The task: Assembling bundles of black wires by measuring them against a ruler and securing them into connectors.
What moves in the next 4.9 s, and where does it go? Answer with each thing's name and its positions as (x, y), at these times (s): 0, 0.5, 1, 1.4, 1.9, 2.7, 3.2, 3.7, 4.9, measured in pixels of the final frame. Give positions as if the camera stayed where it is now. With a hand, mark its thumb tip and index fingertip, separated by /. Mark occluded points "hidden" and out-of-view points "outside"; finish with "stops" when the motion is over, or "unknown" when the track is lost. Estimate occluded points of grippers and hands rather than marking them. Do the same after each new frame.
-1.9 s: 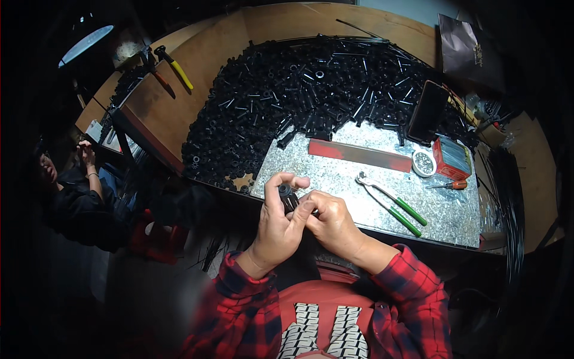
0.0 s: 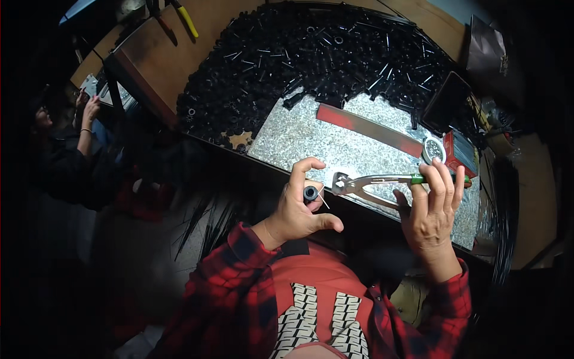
green-handled pincers: (386, 189) (374, 199) (350, 243) (349, 227) (348, 226) (353, 223) (363, 208) (431, 139) (411, 170)
black wire bundle with round connector: (311, 194) (311, 194) (309, 201) (307, 198) (307, 196) (316, 199) (315, 196) (316, 212) (333, 215)
left hand: (343, 226)/(322, 164) (347, 209)/(330, 183) (331, 240)/(329, 203) (326, 237)/(325, 204) (326, 237)/(329, 202) (340, 235)/(337, 197) (341, 221)/(337, 186) (343, 247)/(339, 194) (363, 248)/(361, 182)
right hand: (402, 192)/(415, 184) (395, 206)/(404, 200) (356, 270)/(357, 262) (365, 249)/(366, 242) (367, 249)/(369, 248) (376, 245)/(364, 223) (377, 217)/(383, 213) (441, 157)/(446, 156) (373, 190)/(367, 193)

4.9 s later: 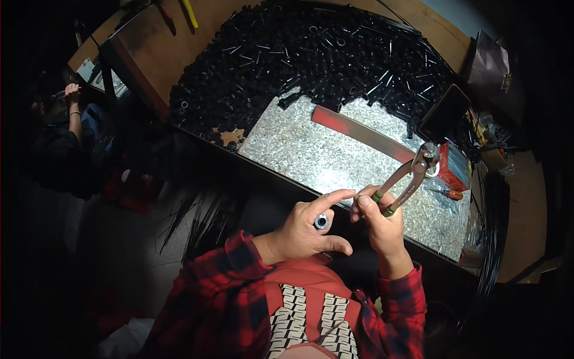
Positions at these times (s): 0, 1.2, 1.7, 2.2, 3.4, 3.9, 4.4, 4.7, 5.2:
green-handled pincers: (404, 181) (378, 203) (379, 209) (341, 189) (333, 227) (334, 234) (331, 232) (328, 230) (331, 237)
black wire bundle with round connector: (321, 223) (316, 213) (313, 211) (283, 206) (285, 203) (286, 207) (276, 201) (267, 199) (285, 212)
left hand: (350, 257)/(352, 189) (342, 245)/(334, 177) (342, 244)/(331, 175) (311, 246)/(304, 168) (319, 236)/(309, 180) (317, 245)/(315, 190) (307, 237)/(304, 180) (296, 234)/(294, 176) (318, 248)/(314, 197)
right hand: (364, 198)/(357, 201) (329, 217)/(329, 214) (324, 220)/(326, 215) (318, 233)/(326, 212) (359, 249)/(347, 206) (363, 249)/(348, 216) (358, 247)/(345, 213) (354, 246)/(342, 211) (361, 249)/(345, 215)

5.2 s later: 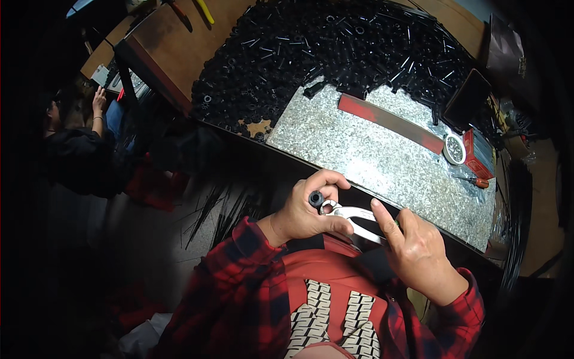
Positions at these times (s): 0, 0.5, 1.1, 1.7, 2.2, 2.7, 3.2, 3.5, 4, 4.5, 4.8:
green-handled pincers: (363, 224) (357, 202) (391, 176) (388, 174) (396, 183) stops
black wire bundle with round connector: (317, 199) (275, 178) (158, 170) (241, 211) hidden hidden hidden hidden hidden hidden hidden
bundle of hinged black wire ribs: hidden hidden hidden hidden hidden hidden (523, 231) (533, 227) (543, 208) (557, 178) (541, 136)
left hand: (351, 236)/(346, 184) (270, 181)/(299, 150) (66, 178)/(88, 142) (235, 181)/(237, 185) (258, 166)/(257, 168) (260, 172)/(264, 178) (264, 175)/(268, 180) (264, 173)/(271, 177) (282, 174)/(274, 171) (325, 203)/(320, 191) (376, 208)/(380, 177)
right hand: (393, 236)/(377, 201) (375, 234)/(373, 187) (408, 198)/(414, 170) (405, 201)/(415, 176) (501, 233)/(511, 233) (512, 241)/(514, 242) (523, 241)/(523, 242) (530, 243)/(530, 244) (541, 228)/(540, 234) (549, 205)/(555, 206) (540, 177)/(548, 177)

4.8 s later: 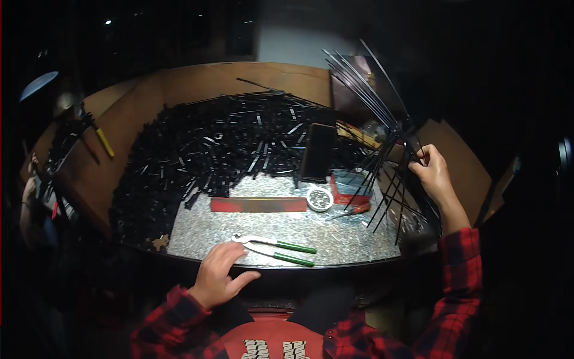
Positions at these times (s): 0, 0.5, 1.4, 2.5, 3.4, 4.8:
green-handled pincers: (274, 250) (274, 250) (274, 250) (293, 247) (312, 228) (312, 228)
bundle of hinged black wire ribs: (395, 133) (236, 177) (191, 203) (198, 193) (242, 250) (258, 236)
left hand: (255, 275)/(245, 252) (256, 182)/(231, 160) (202, 185)/(200, 175) (217, 188)/(216, 175) (256, 274)/(272, 248) (271, 276)/(266, 237)
right hand: (410, 164)/(421, 157) (292, 211)/(281, 191) (385, 180)/(376, 186) (308, 258)/(309, 241) (276, 292)/(280, 292) (359, 186)/(359, 182)

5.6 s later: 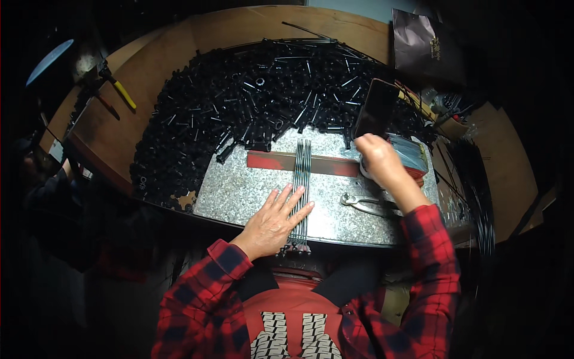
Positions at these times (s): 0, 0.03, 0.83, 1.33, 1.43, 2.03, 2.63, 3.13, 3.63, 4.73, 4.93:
left hand: (288, 225)/(311, 203) (288, 225)/(311, 203) (288, 223)/(309, 201) (292, 226)/(309, 200) (299, 235)/(310, 200) (303, 245)/(313, 202) stops
right hand: (366, 151)/(360, 146) (361, 152)/(354, 146) (339, 154)/(332, 147) (340, 149)/(333, 144) (339, 151)/(333, 146) (332, 149)/(326, 144) (410, 141)/(412, 140) (426, 161)/(425, 156) (358, 153)/(344, 144) (345, 154)/(336, 146) (344, 153)/(334, 145)

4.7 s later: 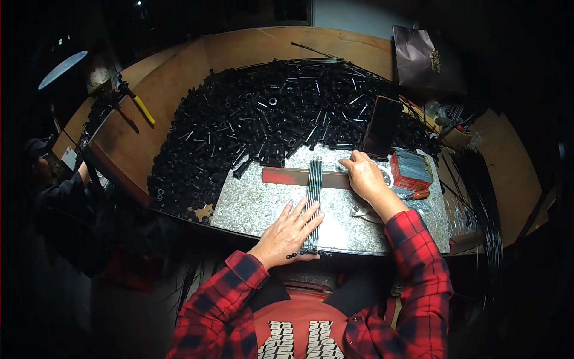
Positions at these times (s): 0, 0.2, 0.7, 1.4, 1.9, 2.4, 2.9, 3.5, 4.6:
bundle of hinged black wire ribs: hidden hidden hidden hidden (314, 208) (314, 207) (306, 213) (306, 219) (307, 223)
right hand: (353, 169)/(344, 162) (352, 168)/(342, 161) (348, 166)/(339, 159) (343, 162)/(333, 155) (345, 162)/(330, 152) (425, 171)/(422, 165) (431, 170)/(432, 166) (379, 233)/(357, 220) (386, 231)/(375, 227)

